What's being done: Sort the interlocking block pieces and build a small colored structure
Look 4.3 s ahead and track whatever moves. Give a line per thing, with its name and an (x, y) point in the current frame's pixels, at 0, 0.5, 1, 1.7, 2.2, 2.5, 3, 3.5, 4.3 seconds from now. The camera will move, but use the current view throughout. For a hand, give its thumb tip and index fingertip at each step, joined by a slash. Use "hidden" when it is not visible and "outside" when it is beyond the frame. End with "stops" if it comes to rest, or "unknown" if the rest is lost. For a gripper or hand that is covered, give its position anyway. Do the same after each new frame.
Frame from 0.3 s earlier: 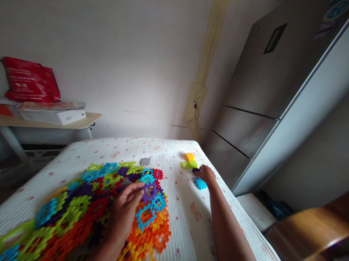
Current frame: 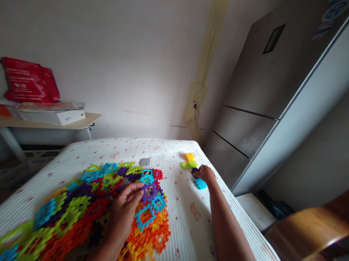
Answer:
purple interlocking block piece: (196, 170) (198, 168) (185, 174) (186, 175) (187, 175) hidden hidden hidden hidden
purple interlocking block piece: (149, 191) (150, 191) (149, 191) (150, 190) (149, 187) (180, 168) (185, 172) (185, 173) (187, 175)
left hand: (144, 189)/(142, 185) (144, 189)/(142, 185) (144, 189)/(142, 185) (145, 188)/(141, 183) (145, 188)/(139, 180) (143, 187)/(138, 180) stops
right hand: (196, 174)/(199, 171) (197, 171)/(201, 169) (185, 177)/(189, 174) (175, 175)/(177, 172) (144, 196)/(149, 184) (179, 173)/(183, 169) (185, 175)/(190, 171) (185, 175)/(189, 171) (149, 184)/(155, 178)

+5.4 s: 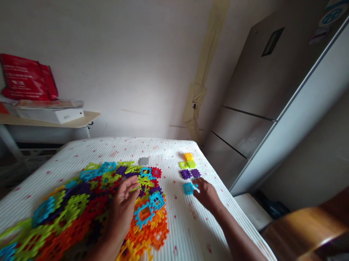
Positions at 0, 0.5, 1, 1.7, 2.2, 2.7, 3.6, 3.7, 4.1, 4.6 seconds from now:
light blue interlocking block piece: (156, 200) (156, 200) (158, 201) (155, 191) (157, 193) (188, 186) stops
left hand: (140, 185)/(136, 179) (140, 186)/(137, 180) (155, 208)/(159, 195) (147, 189)/(151, 186) (151, 192)/(153, 191) (151, 191)/(154, 199) (148, 192)/(151, 193) (149, 197)/(153, 194) (147, 203)/(155, 195) (152, 193)/(153, 187)
right hand: (196, 192)/(191, 184) (189, 191)/(189, 191) (184, 190)/(184, 191) (166, 202)/(165, 187) (155, 203)/(159, 185) (189, 190)/(190, 182) (185, 188)/(185, 184) (178, 191)/(176, 182) (158, 204)/(153, 190) (167, 201)/(162, 184)

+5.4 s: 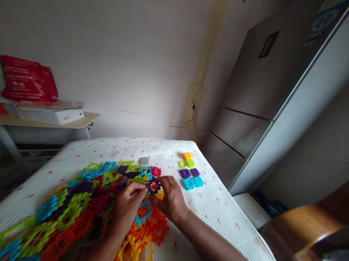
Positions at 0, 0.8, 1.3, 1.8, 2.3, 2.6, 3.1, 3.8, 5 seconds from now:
purple interlocking block piece: (154, 187) (185, 172) stops
left hand: (148, 188)/(144, 189) (147, 187)/(145, 186) (148, 187)/(146, 187) (145, 185)/(143, 185) (110, 175)/(107, 171) (63, 174)/(52, 168) outside outside unknown
right hand: (153, 197)/(154, 182) (186, 175)/(190, 170) (185, 176)/(189, 171) (183, 171)/(188, 165) (158, 190)/(158, 192) (161, 187)/(159, 190) outside outside (166, 190)/(164, 190)

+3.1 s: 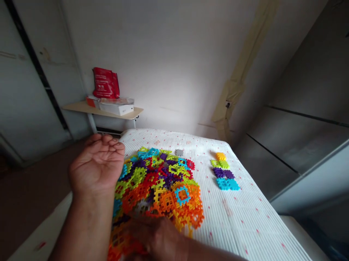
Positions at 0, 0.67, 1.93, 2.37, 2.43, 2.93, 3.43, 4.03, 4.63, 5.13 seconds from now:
solid light blue block piece: (110, 210) (110, 210) (110, 210) (110, 210) (110, 210) (110, 210) (111, 208) (114, 210) (126, 191) (152, 179)
right hand: outside/(119, 238) (145, 227)/(135, 220) (202, 182)/(199, 182) (201, 182)/(198, 182) stops

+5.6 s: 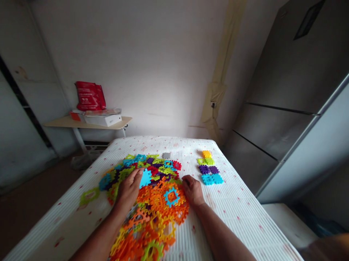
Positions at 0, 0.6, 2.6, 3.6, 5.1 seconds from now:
solid light blue block piece: (145, 178) (147, 181) (217, 178) stops
light blue interlocking block piece: (106, 181) (106, 181) (106, 181) (110, 178) (160, 186)
left hand: (141, 171)/(144, 169) (147, 169)/(149, 169) (108, 181)/(107, 184) (103, 184)/(105, 177) unknown
right hand: (184, 181)/(181, 182) (185, 179)/(183, 179) (218, 182)/(221, 177) (222, 176)/(223, 174) (165, 197)/(165, 182)

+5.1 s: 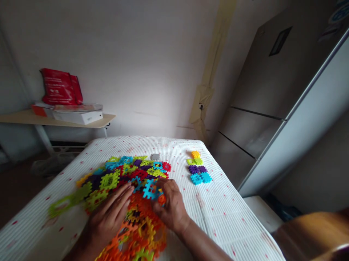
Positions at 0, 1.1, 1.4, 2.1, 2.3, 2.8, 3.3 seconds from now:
light blue interlocking block piece: (151, 189) (198, 178) (196, 178) stops
right hand: (156, 201)/(156, 185) (198, 181)/(200, 174) (196, 182)/(200, 174) (197, 182)/(198, 171) (193, 182)/(194, 171) (193, 179)/(193, 170) (192, 176)/(193, 168)

